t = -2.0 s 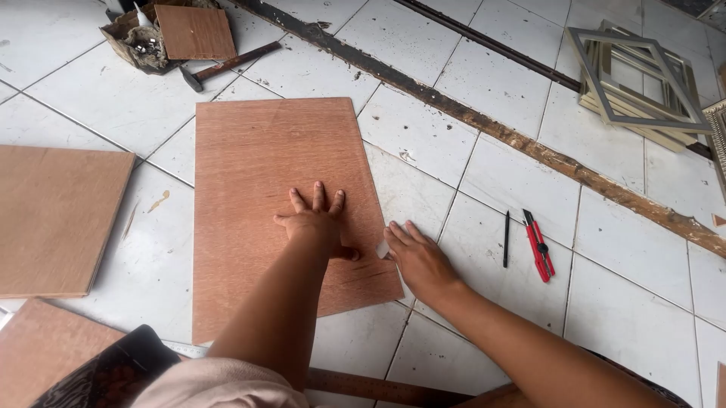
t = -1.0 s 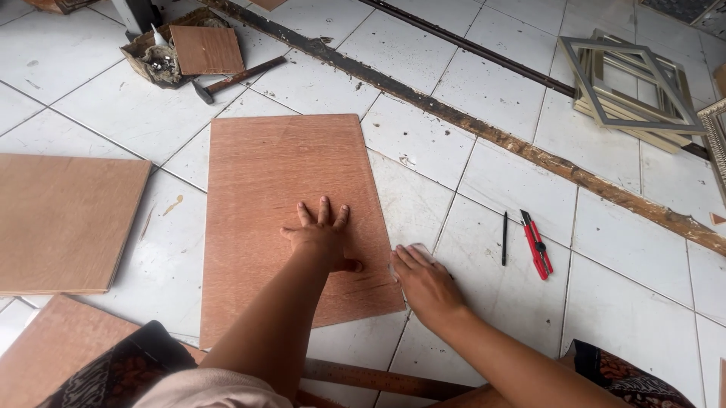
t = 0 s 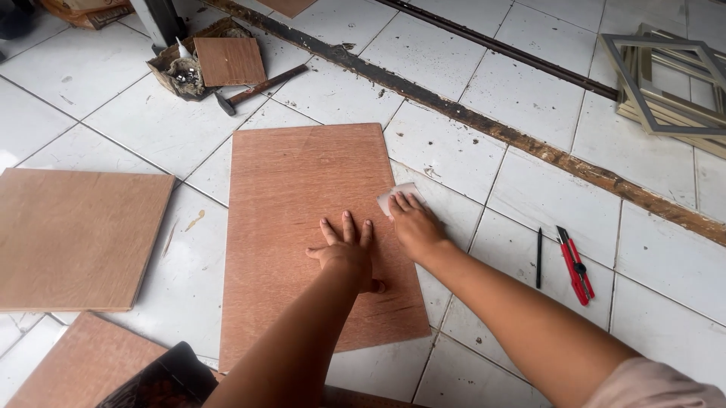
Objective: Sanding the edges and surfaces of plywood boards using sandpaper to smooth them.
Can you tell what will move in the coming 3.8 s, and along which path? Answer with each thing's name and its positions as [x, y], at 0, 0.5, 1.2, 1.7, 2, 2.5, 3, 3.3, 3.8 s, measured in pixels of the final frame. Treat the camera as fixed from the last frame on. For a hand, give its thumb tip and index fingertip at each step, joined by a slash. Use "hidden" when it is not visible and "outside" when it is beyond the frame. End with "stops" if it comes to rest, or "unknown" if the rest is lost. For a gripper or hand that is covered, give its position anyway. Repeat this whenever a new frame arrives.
large reddish plywood board: [318, 232] [314, 238] [317, 226] [312, 235] [319, 218] [313, 226] [320, 233] [323, 213] [319, 231]
piece of sandpaper: [399, 199] [410, 263] [387, 154] [420, 269] [390, 149] [401, 214] [402, 257] [379, 141] [417, 291]
left hand: [379, 286]/[366, 224] [380, 297]/[363, 228] [363, 257]/[363, 189] [365, 270]/[363, 198] [366, 254]/[361, 190] [363, 262]/[357, 192] [366, 263]/[366, 197] [368, 246]/[364, 186] [371, 262]/[358, 193]
right hand: [392, 218]/[390, 199] [406, 291]/[401, 269] [377, 171]/[380, 154] [402, 304]/[407, 270] [371, 165]/[383, 147] [377, 246]/[391, 215] [377, 261]/[388, 228] [359, 134]/[371, 117] [388, 300]/[404, 261]

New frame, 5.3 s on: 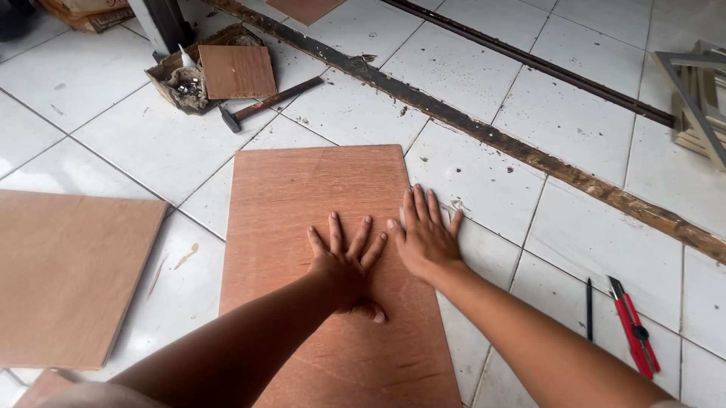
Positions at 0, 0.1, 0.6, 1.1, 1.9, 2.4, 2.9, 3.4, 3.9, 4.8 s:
large reddish plywood board: [329, 269] [332, 259] [329, 275] [329, 263] [330, 268] [333, 246] [327, 264] [340, 259] [341, 268] [344, 263]
piece of sandpaper: [417, 222] [406, 171] [426, 241] [457, 340] [479, 391] [416, 192] [452, 318] [432, 226] [454, 303] [432, 199]
left hand: [387, 319]/[382, 234] [387, 312]/[386, 232] [389, 320]/[388, 240] [403, 326]/[378, 241] [396, 324]/[381, 240] [391, 312]/[378, 228] [403, 323]/[380, 242] [399, 349]/[391, 250] [398, 353]/[394, 253] [403, 319]/[393, 236]
right hand: [392, 221]/[409, 193] [378, 168]/[398, 145] [396, 245]/[418, 209] [419, 345]/[437, 297] [435, 404]/[457, 348] [389, 190]/[406, 167] [414, 329]/[433, 281] [400, 228]/[419, 198] [413, 312]/[434, 270] [401, 197]/[420, 173]

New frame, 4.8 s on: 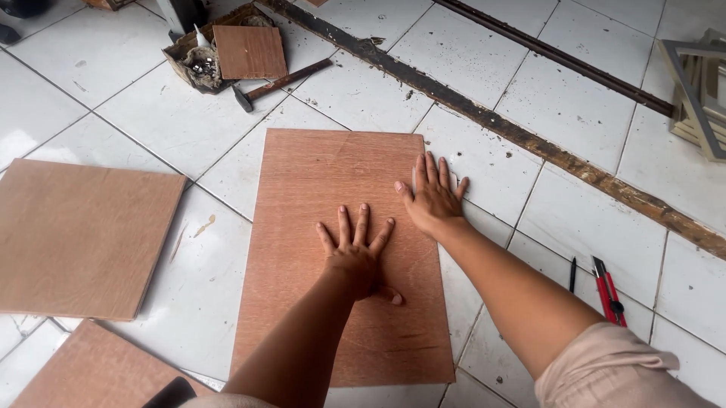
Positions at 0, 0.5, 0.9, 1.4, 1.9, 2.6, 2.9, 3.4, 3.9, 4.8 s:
large reddish plywood board: [344, 243] [335, 260] [343, 235] [344, 254] [342, 230] [344, 253] [358, 267] [327, 199] [363, 227] [324, 223]
piece of sandpaper: [431, 185] [453, 329] [426, 153] [456, 317] [425, 146] [487, 351] [485, 352] [523, 294] [536, 295] [443, 210]
left hand: [397, 297]/[392, 218] [401, 294]/[395, 231] [400, 286]/[396, 209] [405, 307]/[403, 223] [398, 287]/[397, 210] [407, 278]/[373, 228] [453, 374]/[422, 285] [351, 248]/[318, 217] [370, 292]/[361, 265] [416, 302]/[399, 248]
right hand: [401, 181]/[421, 158] [420, 332]/[434, 293] [399, 149]/[413, 129] [418, 327]/[440, 283] [395, 144]/[414, 121] [443, 375]/[462, 313] [471, 399]/[493, 350] [520, 308]/[515, 304] [527, 315]/[526, 305] [420, 222]/[436, 198]

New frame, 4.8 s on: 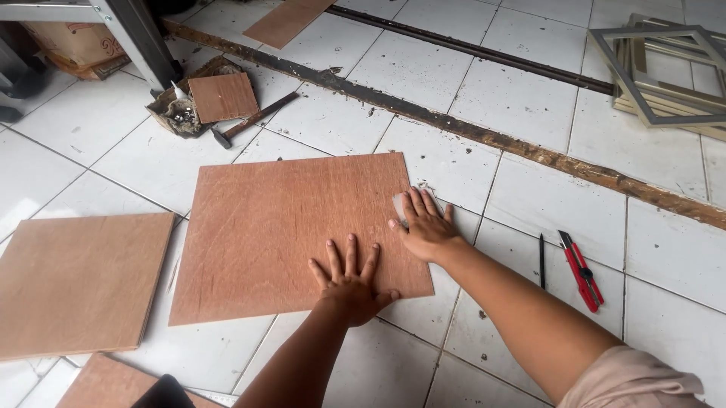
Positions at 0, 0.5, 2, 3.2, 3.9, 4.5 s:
large reddish plywood board: [302, 232] [302, 242] [298, 239] [294, 247] [301, 238] [293, 252]
piece of sandpaper: [413, 206] [452, 323] [412, 191] [429, 243] [400, 156] [451, 302]
left hand: [395, 291]/[375, 245] [397, 292]/[377, 254] [403, 290]/[376, 232] [406, 300]/[377, 238] [400, 289]/[376, 230] [410, 305]/[378, 242]
right hand: [392, 220]/[407, 197] [423, 352]/[439, 313] [380, 210]/[401, 182] [402, 276]/[418, 235] [369, 171]/[390, 148] [416, 336]/[433, 294]

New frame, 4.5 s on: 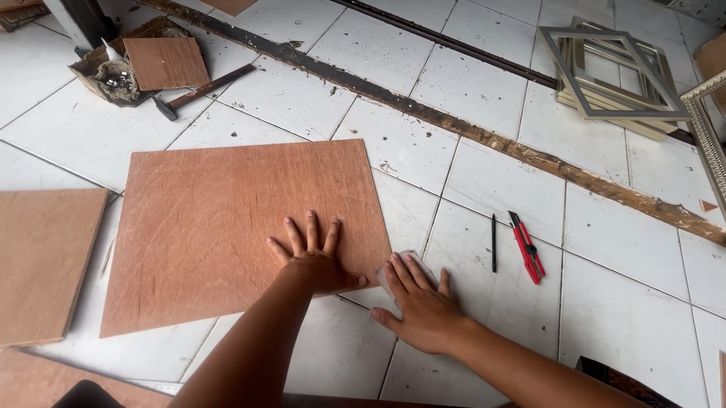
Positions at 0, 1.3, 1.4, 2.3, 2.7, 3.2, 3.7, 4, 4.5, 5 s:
large reddish plywood board: [247, 230] [256, 220] [257, 216] [249, 224] [255, 212] [246, 229] [257, 210] [256, 215] [249, 224] [258, 213]
piece of sandpaper: [405, 274] [375, 189] [363, 153] [385, 229] [353, 132] [406, 277] [354, 130] [367, 167] [389, 227] [354, 137]
left hand: [367, 279]/[336, 219] [370, 268]/[337, 215] [367, 264]/[336, 212] [367, 272]/[335, 216] [360, 261]/[333, 208] [370, 276]/[336, 218] [363, 258]/[335, 208] [363, 262]/[335, 210] [368, 273]/[337, 217] [362, 260]/[332, 208]
right hand: [372, 306]/[388, 268] [352, 211]/[368, 188] [339, 173]/[357, 153] [357, 266]/[377, 229] [328, 153]/[348, 131] [375, 322]/[392, 276] [331, 149]/[349, 129] [342, 199]/[359, 169] [365, 257]/[380, 225] [331, 162]/[348, 137]

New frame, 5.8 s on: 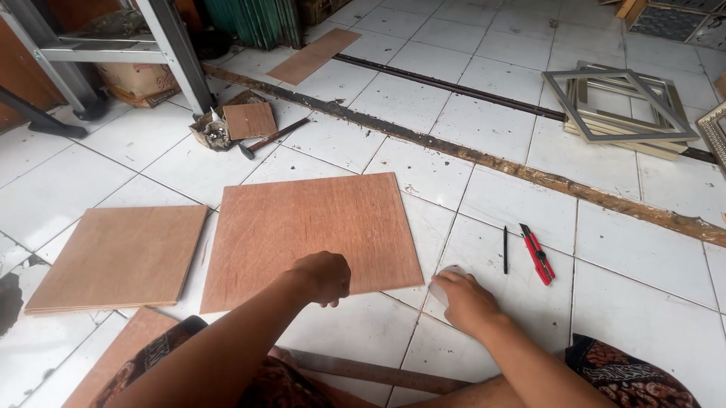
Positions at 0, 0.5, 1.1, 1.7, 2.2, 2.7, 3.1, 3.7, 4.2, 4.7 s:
large reddish plywood board: [312, 236] [316, 233] [320, 187] [316, 170] [334, 205] [313, 197] [311, 199] [338, 202] [375, 178] [352, 196]
piece of sandpaper: [447, 284] [464, 273] [464, 273] [464, 273] [464, 273] [453, 273] [449, 273] [462, 253] stops
left hand: [340, 294]/[336, 301] [359, 306]/[352, 272] [368, 198]/[343, 186] [308, 136]/[351, 176] [349, 206]/[363, 215] [316, 225]/[320, 236] [322, 229]/[330, 235] [345, 233]/[350, 241] [196, 152]/[248, 165] [287, 183]/[271, 162]
right hand: [460, 308]/[435, 280] [410, 278]/[421, 255] [428, 244]/[423, 226] [442, 230]/[441, 215] [441, 233]/[439, 215] [431, 283]/[445, 271] [430, 285]/[445, 275] [432, 239]/[419, 253] [485, 232]/[482, 244] [325, 210]/[336, 187]

